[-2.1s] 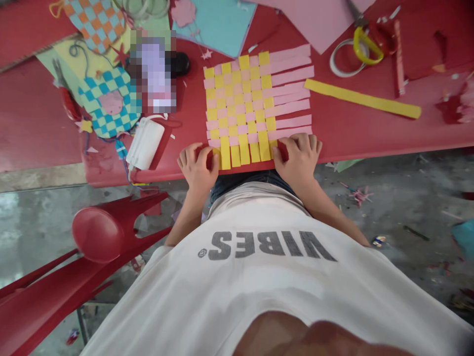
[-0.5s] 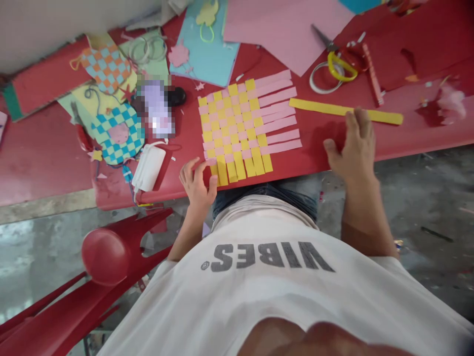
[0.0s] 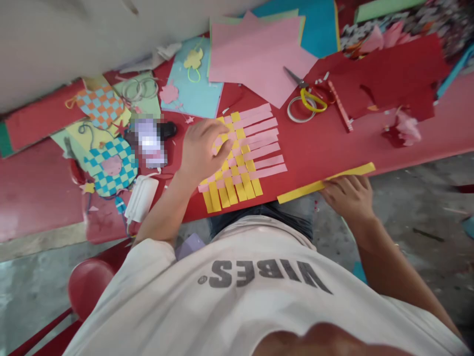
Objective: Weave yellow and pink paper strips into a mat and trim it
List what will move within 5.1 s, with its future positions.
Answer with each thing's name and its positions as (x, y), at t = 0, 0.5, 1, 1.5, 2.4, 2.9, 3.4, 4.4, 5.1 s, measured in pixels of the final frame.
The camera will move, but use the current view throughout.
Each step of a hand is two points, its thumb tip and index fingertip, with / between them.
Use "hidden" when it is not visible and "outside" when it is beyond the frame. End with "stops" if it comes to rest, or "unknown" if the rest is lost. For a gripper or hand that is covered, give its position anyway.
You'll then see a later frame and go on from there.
long yellow paper strip: (326, 183) (314, 131) (274, 103) (271, 103) (273, 113) (274, 118) (276, 128) (272, 128) (272, 125)
left hand: (227, 140)/(228, 132) (243, 139)/(249, 125) (244, 139)/(248, 128) (243, 139)/(248, 128) (243, 140)/(248, 128) (243, 139)/(248, 128) (242, 140)/(248, 128) (245, 139)/(249, 127) (247, 138)/(250, 127)
right hand: (317, 192)/(320, 191) (316, 118)/(309, 122) (277, 102)/(277, 103) (275, 99)/(273, 102) (275, 109)/(273, 104) (278, 116)/(277, 113) unknown

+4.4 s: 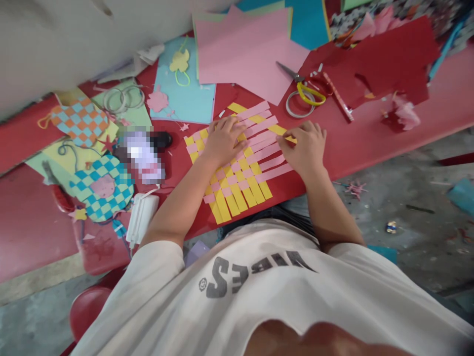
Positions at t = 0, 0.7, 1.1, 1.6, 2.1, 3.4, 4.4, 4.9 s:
long yellow paper strip: (273, 127) (272, 124) (271, 124) (269, 123) (264, 129) (265, 135) (260, 138) (260, 137)
left hand: (246, 141)/(248, 128) (248, 140)/(249, 128) (248, 141)/(249, 128) (250, 145)/(252, 133) (247, 143)/(252, 132) (260, 161)/(259, 152) (260, 163)/(264, 140) (261, 162)/(259, 142)
right hand: (279, 137)/(283, 139) (269, 143)/(271, 145) (264, 150)/(269, 144) (271, 154)/(276, 128) (272, 156)/(288, 122) (294, 172)/(290, 164) (284, 179)/(275, 180) (283, 179)/(276, 179)

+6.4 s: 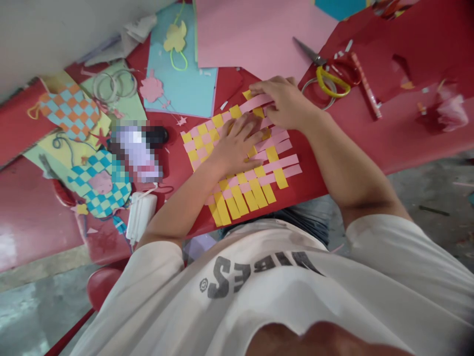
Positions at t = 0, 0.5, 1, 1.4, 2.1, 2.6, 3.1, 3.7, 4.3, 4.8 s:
left hand: (264, 163)/(267, 132) (263, 162)/(264, 130) (262, 148)/(257, 125) (257, 140)/(252, 124) (249, 142)/(255, 131) (249, 142)/(256, 130) (249, 141)/(257, 125) (251, 141)/(258, 126) stops
right hand: (254, 112)/(245, 97) (252, 112)/(247, 93) (254, 114)/(250, 97) (257, 116)/(251, 98) (258, 114)/(251, 95) (283, 134)/(277, 132) (294, 189)/(281, 182) (294, 179)/(288, 178) (290, 181)/(291, 181) (295, 151)/(297, 147)

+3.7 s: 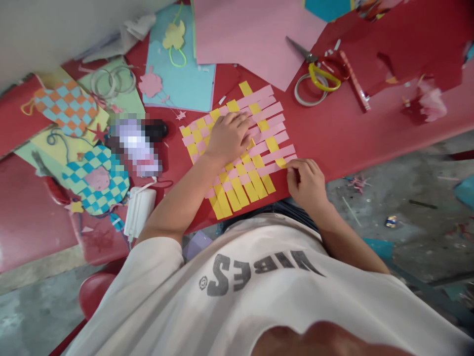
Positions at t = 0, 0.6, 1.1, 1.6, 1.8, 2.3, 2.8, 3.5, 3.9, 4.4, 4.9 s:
left hand: (249, 134)/(256, 120) (251, 132)/(256, 122) (251, 133)/(256, 122) (249, 133)/(257, 121) (249, 133)/(257, 123) (250, 133)/(257, 124) (248, 134)/(256, 122) (253, 131)/(256, 127) (254, 133)/(254, 133) (253, 130)/(258, 118) (253, 130)/(258, 113)
right hand: (292, 169)/(286, 169) (288, 170)/(289, 170) (292, 140)/(294, 138) (278, 110)/(284, 110) (263, 106)/(278, 98) (258, 110)/(270, 94) (257, 109)/(272, 92) (279, 178)/(275, 164) (275, 187)/(272, 168) (275, 193)/(270, 174) (275, 196)/(275, 177)

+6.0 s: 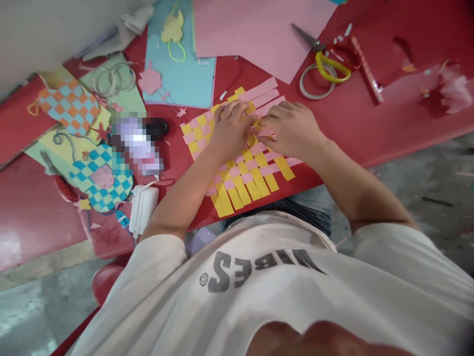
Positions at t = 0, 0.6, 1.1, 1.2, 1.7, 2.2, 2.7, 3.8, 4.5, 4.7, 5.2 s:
left hand: (255, 127)/(258, 121) (260, 130)/(257, 130) (256, 130)/(255, 130) (256, 130)/(255, 130) (250, 130)/(255, 130) (247, 131)/(255, 131) (252, 129)/(256, 129) (259, 133)/(258, 124) (260, 131)/(259, 122) (260, 131)/(258, 124) (258, 130)/(256, 127)
right hand: (257, 134)/(261, 128) (256, 130)/(261, 136) (257, 130)/(260, 136) (257, 131)/(260, 135) (257, 131)/(259, 135) (261, 133)/(265, 139) (293, 174)/(291, 163) (278, 196)/(275, 180) (270, 138)/(267, 128) (266, 135)/(267, 125) (266, 133)/(255, 118)

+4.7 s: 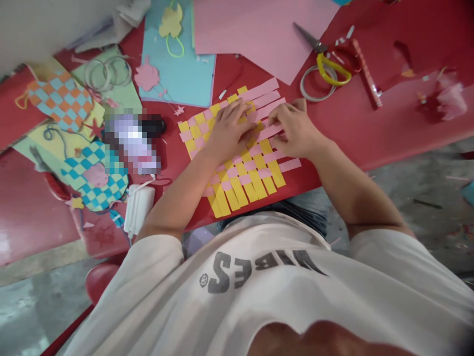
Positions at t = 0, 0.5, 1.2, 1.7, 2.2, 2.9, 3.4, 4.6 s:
left hand: (261, 132)/(258, 125) (258, 131)/(256, 127) (256, 131)/(258, 121) (257, 130)/(258, 118) (257, 131)/(258, 118) (257, 130)/(259, 118) (257, 134)/(259, 121) (275, 185)/(289, 166)
right hand: (266, 136)/(268, 126) (266, 134)/(255, 119) (260, 140)/(259, 122) (262, 140)/(255, 116) (263, 137)/(259, 114) (261, 133)/(261, 112) (287, 165)/(289, 162) (287, 185)/(283, 174)

